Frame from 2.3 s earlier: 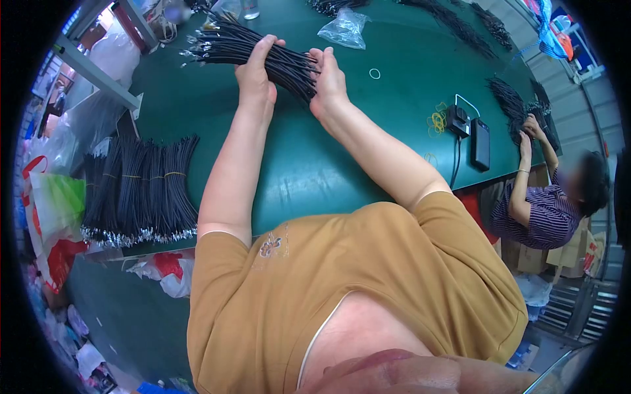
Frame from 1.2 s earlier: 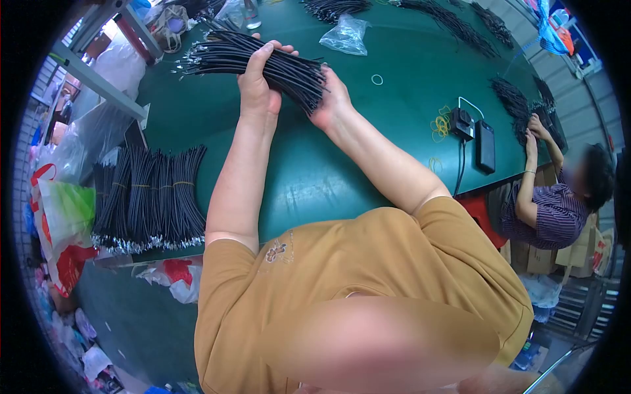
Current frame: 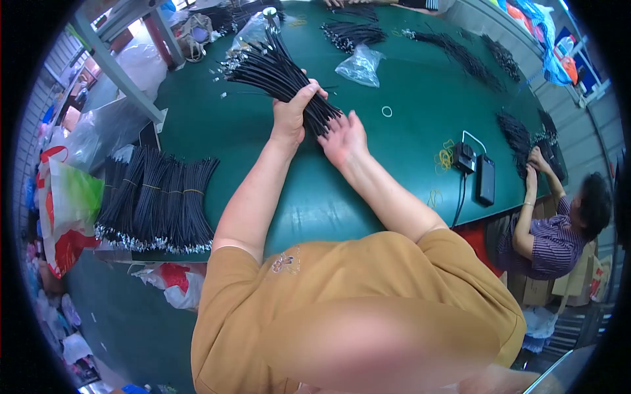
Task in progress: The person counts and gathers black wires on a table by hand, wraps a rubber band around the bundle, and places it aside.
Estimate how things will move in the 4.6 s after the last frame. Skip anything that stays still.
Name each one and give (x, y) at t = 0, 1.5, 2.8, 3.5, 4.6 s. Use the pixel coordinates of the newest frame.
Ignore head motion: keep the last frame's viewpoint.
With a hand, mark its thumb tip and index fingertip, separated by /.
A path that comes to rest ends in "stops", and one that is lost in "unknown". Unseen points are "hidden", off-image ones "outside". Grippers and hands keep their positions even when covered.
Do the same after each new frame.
bundle of black wires: (283, 82) (369, 135) (378, 145) (316, 97) (298, 95)
left hand: (315, 87)/(304, 73) (368, 159)/(390, 148) (374, 171)/(398, 162) (326, 98)/(333, 85) (326, 100)/(327, 94)
right hand: (351, 110)/(327, 105) (418, 36)/(389, 36) (383, 45)/(356, 69) (380, 65)/(361, 74) (316, 137)/(316, 112)

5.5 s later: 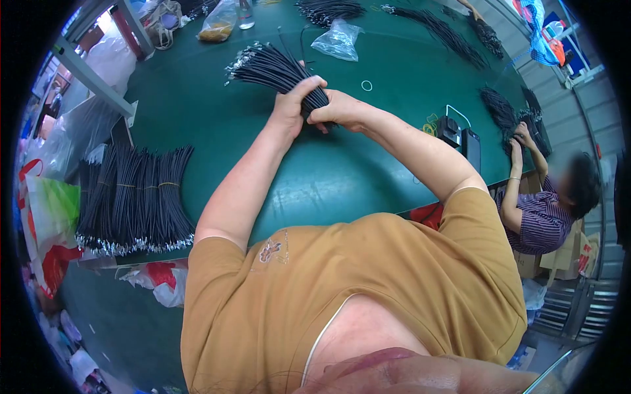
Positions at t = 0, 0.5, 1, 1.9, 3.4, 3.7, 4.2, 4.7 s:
bundle of black wires: (284, 79) (294, 92) (335, 80) (307, 176) (317, 202) (314, 202) (331, 198) (333, 183)
left hand: (313, 77)/(310, 72) (301, 70)/(300, 60) (341, 122)/(377, 104) (339, 167)/(338, 159) (338, 187)/(341, 188) (338, 195)/(342, 196) (354, 213)/(347, 196) (343, 199)/(339, 189)
right hand: (305, 120)/(308, 115) (307, 131)/(310, 127) (353, 122)/(356, 121) (387, 68)/(350, 69) (349, 189)/(319, 157) (338, 190)/(319, 176) (351, 184)/(350, 175) (407, 139)/(405, 128)

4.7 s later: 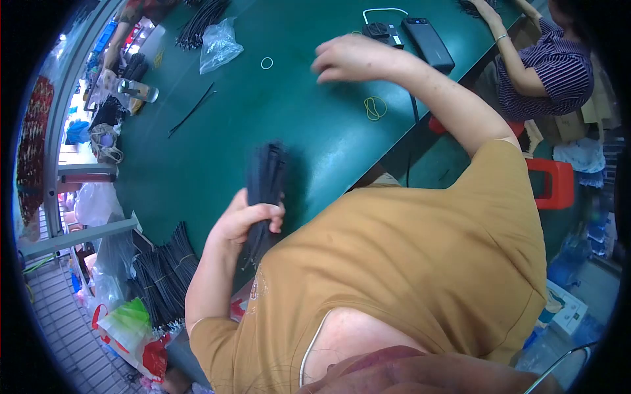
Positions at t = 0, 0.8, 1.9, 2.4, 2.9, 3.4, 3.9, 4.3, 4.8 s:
bundle of black wires: (264, 199) (223, 189) (230, 189) (235, 171) (227, 183) (214, 175) (214, 173) (206, 167) (205, 168)
yellow rubber band: hidden hidden (335, 64) (251, 149) (249, 140) (235, 137) (234, 132) stops
left hand: (277, 211)/(280, 195) (235, 196)/(235, 178) (242, 192)/(246, 157) (251, 167)/(250, 155) (240, 189)/(240, 169) (234, 184)/(227, 174) (231, 179)/(223, 161) (219, 172)/(212, 153) (218, 176)/(209, 155)
right hand: (322, 91)/(317, 78) (386, 58)/(381, 53) (336, 70)/(335, 71) (259, 155)/(261, 154) (258, 102)/(258, 111) (254, 69)/(220, 103) (218, 117)/(208, 129) (271, 29)/(224, 73) (280, 27)/(227, 74)

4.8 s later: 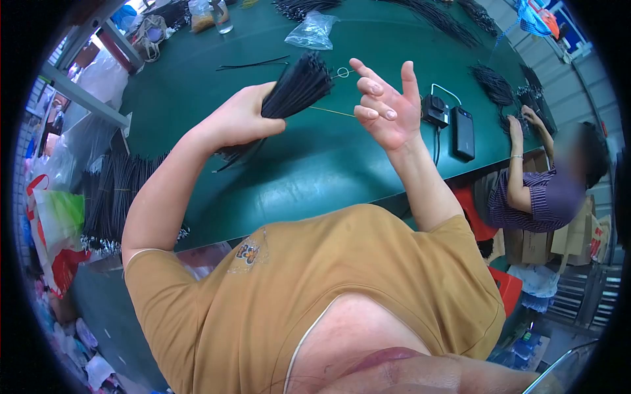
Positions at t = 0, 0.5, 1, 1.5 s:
bundle of black wires: (271, 110) (267, 133) (260, 122) (202, 147)
yellow rubber band: (325, 102) (300, 126) (269, 110) (200, 121)
left hand: (279, 125)/(281, 104) (278, 143)/(282, 131) (280, 129)/(275, 122) (214, 129)/(214, 122)
right hand: (408, 62)/(351, 59) (311, 167)/(296, 148) (304, 145)/(295, 120) (306, 175)/(301, 165)

